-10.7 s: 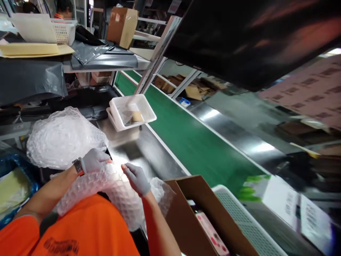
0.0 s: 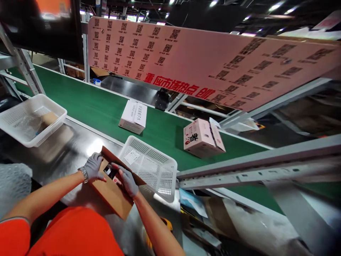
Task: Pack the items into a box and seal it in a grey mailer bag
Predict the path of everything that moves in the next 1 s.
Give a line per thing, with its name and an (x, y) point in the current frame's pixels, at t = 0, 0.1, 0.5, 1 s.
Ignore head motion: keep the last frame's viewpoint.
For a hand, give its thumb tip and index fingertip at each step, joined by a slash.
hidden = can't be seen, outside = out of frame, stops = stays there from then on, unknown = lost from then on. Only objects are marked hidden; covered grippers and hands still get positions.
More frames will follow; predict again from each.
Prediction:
left hand: (106, 181)/(103, 159) (105, 182)/(101, 156) (107, 180)/(99, 152) (106, 200)/(115, 182)
right hand: (119, 170)/(111, 165) (120, 171)/(115, 163) (117, 185)/(118, 173) (118, 172)/(116, 169)

